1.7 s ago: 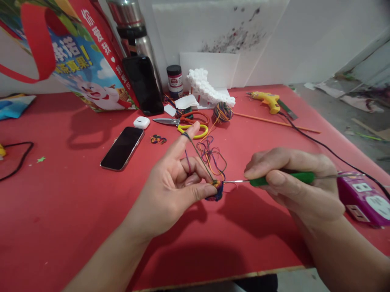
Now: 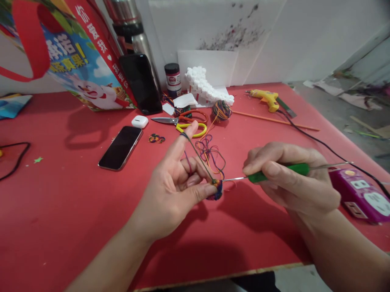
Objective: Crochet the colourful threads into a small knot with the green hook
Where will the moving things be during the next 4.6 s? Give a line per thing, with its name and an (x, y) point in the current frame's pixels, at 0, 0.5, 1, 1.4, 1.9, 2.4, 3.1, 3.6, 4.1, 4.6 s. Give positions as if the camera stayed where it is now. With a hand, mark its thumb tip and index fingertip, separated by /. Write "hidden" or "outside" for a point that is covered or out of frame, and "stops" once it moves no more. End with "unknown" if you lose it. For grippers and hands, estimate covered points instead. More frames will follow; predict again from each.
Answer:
green-handled crochet hook: (282, 171) (288, 174) (270, 175) (243, 166) (249, 169) (248, 166) (248, 172) (252, 177) (251, 187) (247, 188)
small multicoloured crochet piece with thread: (217, 188) (218, 192) (221, 200) (210, 171) (211, 171) (209, 169) (214, 169) stops
left hand: (232, 187)/(195, 121) (232, 192)/(199, 123) (237, 195)/(212, 128) (214, 166)/(190, 121) (214, 168)/(192, 131) (211, 165)/(190, 132) (214, 164)/(188, 132) (204, 161)/(203, 165) (203, 167)/(209, 166) (201, 165)/(205, 169)
right hand: (261, 165)/(248, 172) (262, 171)/(252, 177) (254, 169)/(244, 185) (239, 149)/(231, 165) (243, 149)/(229, 163) (236, 157)/(229, 161) (234, 159)/(217, 163) (231, 168)/(217, 164) (222, 178)/(211, 168) (220, 180)/(208, 169)

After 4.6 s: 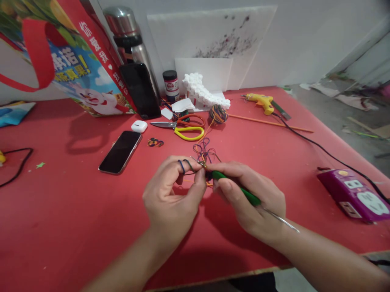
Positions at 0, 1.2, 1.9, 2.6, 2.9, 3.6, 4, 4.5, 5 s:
green-handled crochet hook: (240, 189) (233, 176) (240, 179) (240, 181) (240, 181) (237, 183) stops
left hand: (197, 168)/(201, 172) (193, 167)/(197, 169) (194, 168)/(196, 173) (194, 169)/(201, 172) (196, 170)/(201, 173) (192, 168)/(197, 174) (192, 167)/(197, 172) (193, 165)/(197, 173) (191, 167)/(193, 172)
right hand: (214, 182)/(203, 172) (223, 160)/(206, 166) (225, 168)/(208, 164) (224, 170)/(206, 166) (224, 171)/(207, 166) (220, 174)/(202, 171) (223, 171)/(203, 168) (224, 172)/(204, 167) (222, 177)/(203, 166)

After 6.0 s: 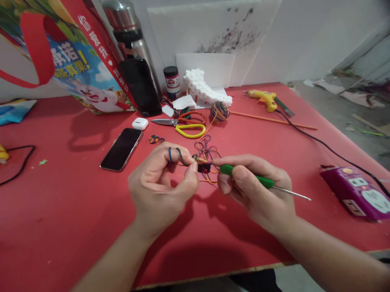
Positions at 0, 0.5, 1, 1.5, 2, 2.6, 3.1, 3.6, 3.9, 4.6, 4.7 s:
green-handled crochet hook: (249, 176) (252, 172) (253, 172) (252, 170) (253, 169) (248, 167) (242, 169) (247, 177) (269, 160) (251, 169) (248, 172)
small multicoloured crochet piece with thread: (204, 165) (203, 164) (204, 165) (203, 162) (203, 154) (202, 161) (205, 166) (214, 169) (236, 157) (216, 169) (214, 170)
left hand: (193, 164)/(193, 167) (193, 162)/(191, 165) (193, 164)/(189, 164) (197, 166)/(189, 162) (200, 162)/(188, 162) (208, 167)/(202, 140) (212, 165)/(187, 118) (220, 171)/(191, 122) (167, 134)/(178, 153) (206, 159)/(220, 165) (203, 159)/(217, 157)
right hand: (232, 167)/(217, 165) (234, 163)/(219, 164) (235, 160)/(221, 164) (236, 159)/(219, 165) (237, 158)/(221, 161) (237, 152)/(218, 160) (231, 157)/(217, 160) (225, 171)/(213, 163) (256, 147)/(238, 149) (228, 162)/(214, 162) (225, 166)/(210, 164)

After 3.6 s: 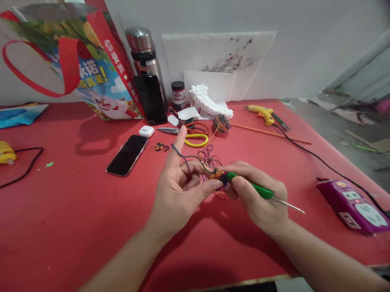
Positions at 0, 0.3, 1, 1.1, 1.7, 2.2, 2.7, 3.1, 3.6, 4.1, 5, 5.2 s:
green-handled crochet hook: (250, 185) (269, 170) (253, 178) (251, 181) (244, 192) (246, 190) (246, 192) (246, 189) (246, 184) (249, 183) (255, 182) (256, 183)
small multicoloured crochet piece with thread: (219, 177) (240, 166) (221, 177) (219, 178) (215, 179) (217, 178) (215, 179) (215, 178) (212, 176) (209, 174) (207, 176) (206, 179)
left hand: (225, 179)/(199, 133) (176, 143)/(185, 160) (212, 167)/(225, 174) (210, 167)/(223, 166) (227, 174)/(214, 160) (228, 176)/(212, 160) (221, 173)/(207, 157) (221, 173)/(207, 159) (217, 169)/(202, 153) (214, 169)/(199, 151) (213, 170)/(200, 149) (212, 172)/(201, 150)
right hand: (230, 179)/(219, 172) (259, 159)/(242, 159) (232, 171)/(219, 170) (229, 175)/(215, 172) (221, 185)/(214, 174) (226, 184)/(218, 172) (224, 186)/(216, 176) (229, 180)/(219, 174) (226, 183)/(220, 169) (232, 181)/(224, 170) (237, 181)/(229, 174) (238, 184)/(230, 176)

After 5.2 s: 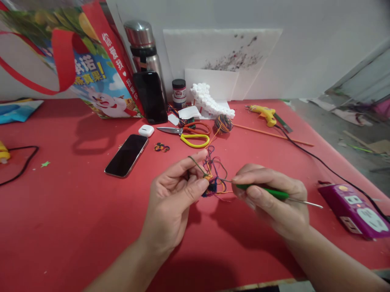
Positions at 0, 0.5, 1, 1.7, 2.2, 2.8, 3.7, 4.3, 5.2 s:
green-handled crochet hook: (263, 191) (261, 193) (253, 183) (251, 187) (251, 188) (258, 198) (250, 186) (254, 195) (251, 191)
small multicoloured crochet piece with thread: (210, 185) (209, 191) (221, 182) (221, 181) (220, 180) (223, 193) (220, 181) (217, 186) (217, 180)
left hand: (217, 178)/(205, 153) (214, 179)/(210, 156) (226, 181)/(212, 156) (231, 179)/(212, 165) (228, 178)/(213, 171) (237, 188)/(221, 176) (227, 180)/(210, 156) (220, 177)/(211, 156) (225, 179)/(205, 151)
right hand: (243, 190)/(236, 183) (245, 194)/(233, 189) (242, 176)/(232, 175) (241, 177)/(231, 173) (242, 180)/(230, 176) (244, 208)/(231, 198) (238, 182)/(226, 171) (239, 195)/(226, 188) (238, 184)/(228, 176)

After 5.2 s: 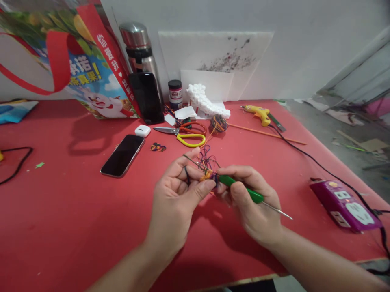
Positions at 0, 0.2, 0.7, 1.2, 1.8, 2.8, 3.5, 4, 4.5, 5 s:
small multicoloured crochet piece with thread: (210, 178) (210, 178) (210, 178) (209, 177) (215, 179) (214, 182) (213, 179) (211, 178) (213, 179) (218, 181)
left hand: (218, 176)/(199, 150) (214, 175)/(199, 150) (215, 173)/(201, 149) (212, 174)/(193, 145) (217, 176)/(199, 144) (216, 175)/(194, 141) (222, 179)/(193, 140) (219, 177)/(194, 142) (220, 179)/(194, 139) (227, 187)/(205, 144)
right hand: (229, 180)/(221, 173) (229, 180)/(219, 173) (235, 179)/(220, 173) (226, 180)/(216, 174) (237, 182)/(225, 174) (233, 184)/(223, 176) (232, 182)/(221, 174) (220, 182)/(213, 174) (227, 179)/(218, 174) (245, 178)/(222, 176)

